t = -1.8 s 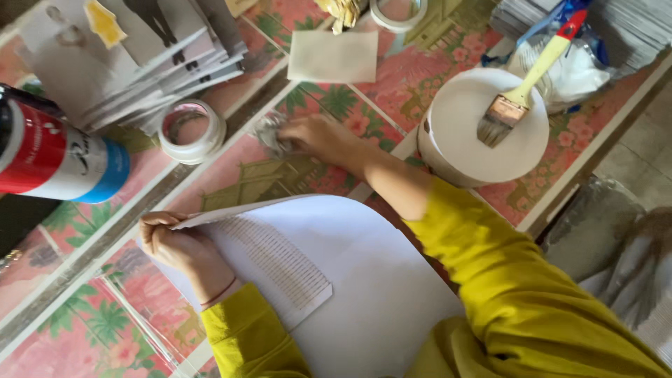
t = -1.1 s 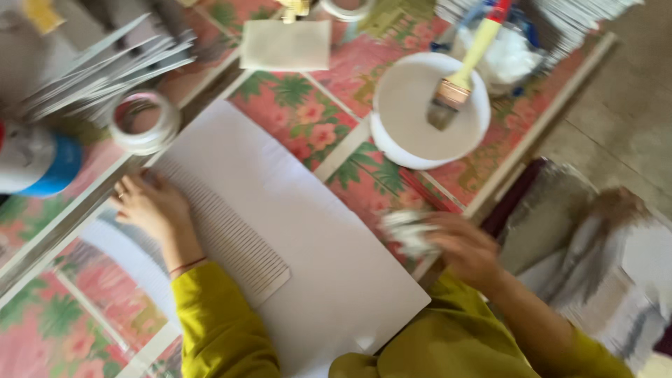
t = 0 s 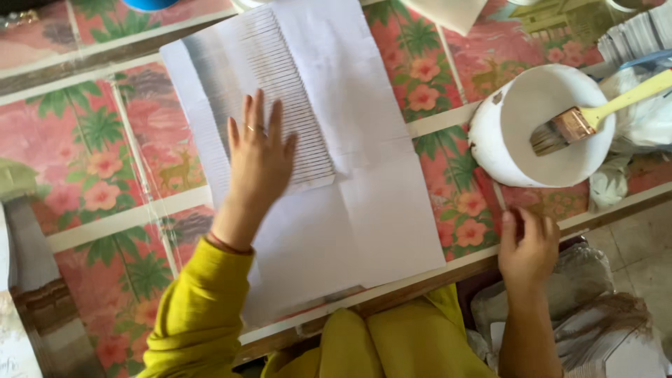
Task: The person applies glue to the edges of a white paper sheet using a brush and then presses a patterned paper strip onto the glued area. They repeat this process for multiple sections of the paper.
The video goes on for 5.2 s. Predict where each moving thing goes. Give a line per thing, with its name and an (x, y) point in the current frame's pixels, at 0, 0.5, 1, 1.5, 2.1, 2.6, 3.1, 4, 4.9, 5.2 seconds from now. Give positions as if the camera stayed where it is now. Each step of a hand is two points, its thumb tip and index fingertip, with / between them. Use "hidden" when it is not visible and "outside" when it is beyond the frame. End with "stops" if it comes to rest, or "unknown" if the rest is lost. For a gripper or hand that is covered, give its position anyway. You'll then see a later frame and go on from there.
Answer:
paintbrush with yellow and red handle: (598, 113) (598, 113) (598, 113) (598, 113) (598, 113) (555, 140) (555, 150) (616, 228) (662, 256) (633, 172)
thin red stick tool: (491, 205) (334, 127) (309, 165) (357, 169) (455, 204) stops
left hand: (295, 134)/(279, 102) (296, 154)/(274, 118) (296, 167)/(279, 131) (279, 157)/(268, 124) (281, 156)/(276, 127) (277, 171)/(270, 142) (276, 171)/(269, 141) (280, 168)/(277, 140) (278, 171)/(275, 146) (276, 172)/(274, 147)
right hand: (509, 214)/(517, 207) (345, 143)/(336, 126) (327, 183)/(309, 165) (382, 182)/(369, 165) (636, 135)/(623, 136) (595, 113)/(609, 119) (573, 133)/(571, 135) (659, 207)/(659, 211) outside (657, 170)/(657, 172)

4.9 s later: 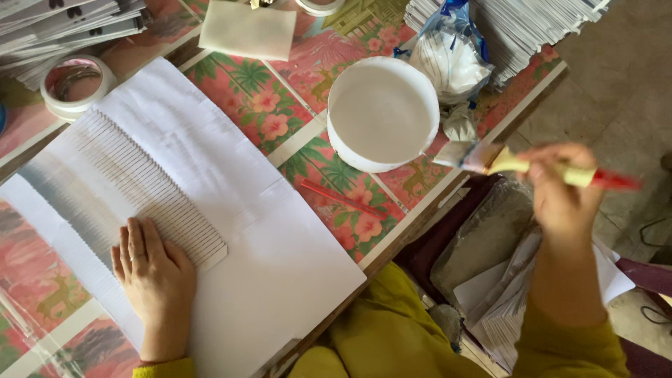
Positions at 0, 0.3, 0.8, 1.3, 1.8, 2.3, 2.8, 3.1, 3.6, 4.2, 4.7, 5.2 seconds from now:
paintbrush with yellow and red handle: (525, 166) (481, 135) (450, 346) outside outside (411, 352) (424, 356) (349, 340) (286, 351) (294, 361) outside outside
fanned stack of white paper sheets: (194, 231) (194, 231) (204, 234) (229, 260) (226, 252) stops
folded white envelopes with floral print: hidden hidden hidden (259, 315) (261, 315) (259, 311) (264, 316) (248, 321) (232, 343) (237, 341) (235, 329) outside
left hand: (160, 243)/(146, 221) (158, 245)/(143, 223) (172, 240)/(160, 228) (306, 355)/(279, 326) (307, 347)/(297, 329) (303, 350)/(297, 327) (292, 375)/(285, 337) (307, 358)/(298, 335) outside/(207, 365) (250, 377)/(248, 364) (315, 363)/(290, 337) outside
right hand: (535, 159)/(536, 159) (465, 102)/(467, 104) (536, 171)/(505, 174) (429, 358)/(427, 357) (397, 375)/(393, 367) (425, 333)/(424, 329) (453, 253)/(448, 262) (332, 300)/(311, 278) (301, 337)/(275, 307) (293, 308)/(296, 302) (314, 248)/(293, 248) (454, 318)/(446, 308)

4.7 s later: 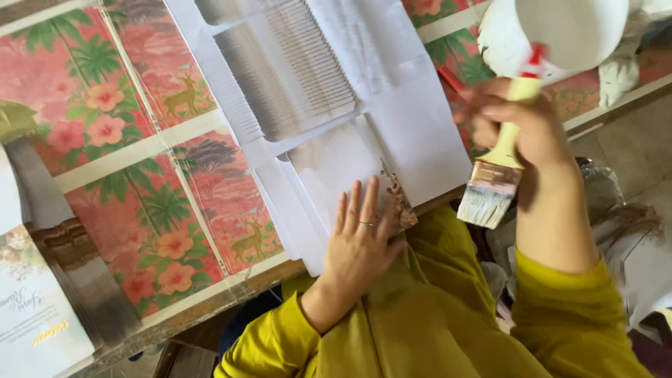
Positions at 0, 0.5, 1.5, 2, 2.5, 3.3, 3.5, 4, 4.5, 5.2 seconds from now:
paintbrush with yellow and red handle: (507, 142) (575, 217) (463, 267) (542, 246) (443, 207) (404, 216) (445, 207) (570, 168) (450, 266) (503, 248)
folded white envelopes with floral print: (336, 189) (305, 197) (318, 204) (319, 196) (319, 204) (313, 200) (342, 205) (298, 172) (313, 198) (319, 196)
left hand: (401, 244)/(392, 209) (348, 238)/(359, 207) (385, 240)/(371, 228) (378, 242)/(368, 235) (383, 250)/(373, 242) (361, 247)/(369, 244) (383, 249)/(390, 239) (357, 228)/(354, 200) (383, 243)/(372, 225) (384, 245)/(369, 227)
right hand: (483, 110)/(465, 101) (588, 226)/(580, 216) (459, 273)/(458, 264) (549, 239)/(543, 240) (428, 210)/(412, 178) (407, 220)/(392, 189) (400, 173)/(388, 164) (628, 156)/(578, 125) (448, 274)/(450, 270) (495, 252)/(494, 245)

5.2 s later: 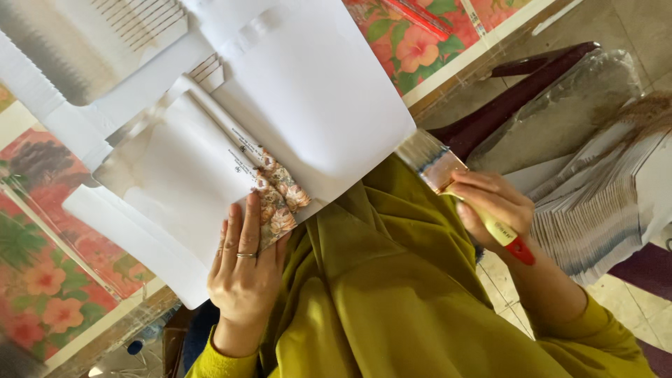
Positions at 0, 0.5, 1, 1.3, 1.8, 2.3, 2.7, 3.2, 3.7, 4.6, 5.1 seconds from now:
paintbrush with yellow and red handle: (464, 194) (433, 169) (310, 193) (310, 194) (318, 106) (536, 128) (399, 219) (423, 210) (555, 170) (298, 185) (335, 190)
folded white envelopes with floral print: (178, 189) (182, 194) (96, 224) (124, 207) (195, 185) (140, 207) (156, 195) (155, 196) (145, 197) (114, 194) (174, 191)
left hand: (290, 231)/(270, 210) (284, 235)/(265, 214) (160, 299)/(184, 274) (202, 265)/(162, 284) (295, 237)/(283, 224) (251, 254)/(226, 223) (278, 235)/(256, 220) (279, 237)/(255, 224) (215, 250)/(228, 232) (218, 266)/(197, 265) (251, 245)/(261, 240)
right hand: (455, 201)/(453, 192) (412, 146)/(379, 106) (312, 201)/(286, 144) (312, 205)/(285, 147) (271, 103)/(257, 96) (625, 169)/(549, 117) (402, 229)/(398, 227) (416, 217)/(415, 212) (567, 123)/(548, 116) (306, 196)/(277, 139) (313, 196)/(285, 165)

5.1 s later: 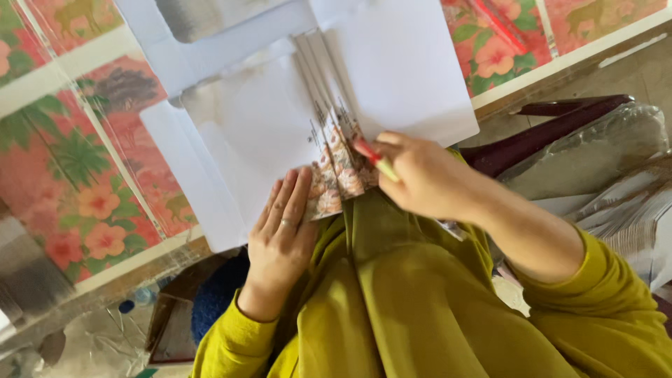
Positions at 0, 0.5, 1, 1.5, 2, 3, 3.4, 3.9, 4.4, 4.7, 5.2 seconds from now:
paintbrush with yellow and red handle: (391, 173) (390, 48) (572, 159) (473, 206) (504, 201) (359, 159) (560, 122) (453, 217) (428, 216) (516, 199) (455, 147)
folded white envelopes with floral print: (247, 142) (271, 149) (230, 145) (236, 145) (234, 141) (192, 127) (234, 124) (247, 146) (253, 142) stops
left hand: (306, 208)/(313, 207) (335, 219)/(336, 212) (314, 212)/(304, 195) (330, 202)/(310, 187) (330, 207)/(311, 191) (294, 259)/(276, 236) (296, 210)/(294, 193) (337, 199)/(328, 178) (339, 193)/(333, 175) (338, 192)/(331, 176) (333, 207)/(332, 183)
right hand: (368, 175)/(347, 141) (352, 24)/(330, 24) (641, 179)/(577, 148) (463, 219)/(457, 216) (493, 203)/(493, 196) (360, 173)/(351, 115) (608, 85)/(572, 45) (445, 233)/(444, 227) (431, 226)/(433, 220) (503, 199)/(502, 192) (419, 127)/(404, 102)

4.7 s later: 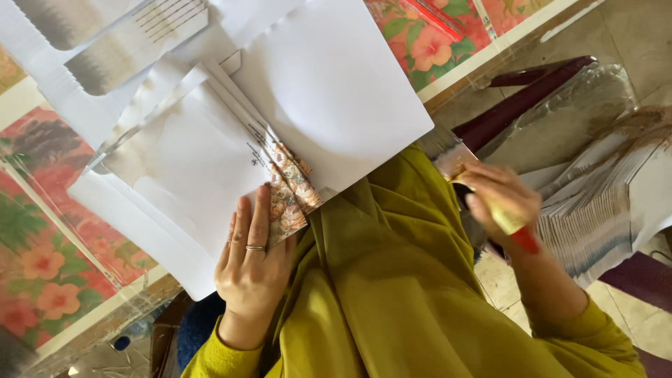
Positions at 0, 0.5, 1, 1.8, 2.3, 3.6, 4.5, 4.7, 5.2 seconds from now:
paintbrush with yellow and red handle: (481, 189) (398, 154) (310, 173) (510, 167) (453, 186) (352, 161) (581, 155) (609, 168) (438, 199)
folded white envelopes with floral print: (187, 181) (191, 180) (88, 239) (157, 161) (179, 184) (189, 184) (199, 178) (208, 187) (175, 185)
left hand: (291, 215)/(280, 200) (287, 231)/(283, 207) (154, 313)/(155, 292) (280, 205)/(257, 190) (286, 222)/(274, 208) (268, 227)/(268, 206) (276, 265)/(279, 263) (295, 256)/(283, 249) (293, 228)/(270, 209)
right hand: (468, 190)/(466, 184) (358, 138)/(341, 113) (312, 186)/(294, 126) (517, 187)/(513, 169) (443, 199)/(437, 195) (314, 160)/(299, 111) (604, 93)/(597, 75) (640, 110)/(629, 95) (433, 220)/(431, 218)

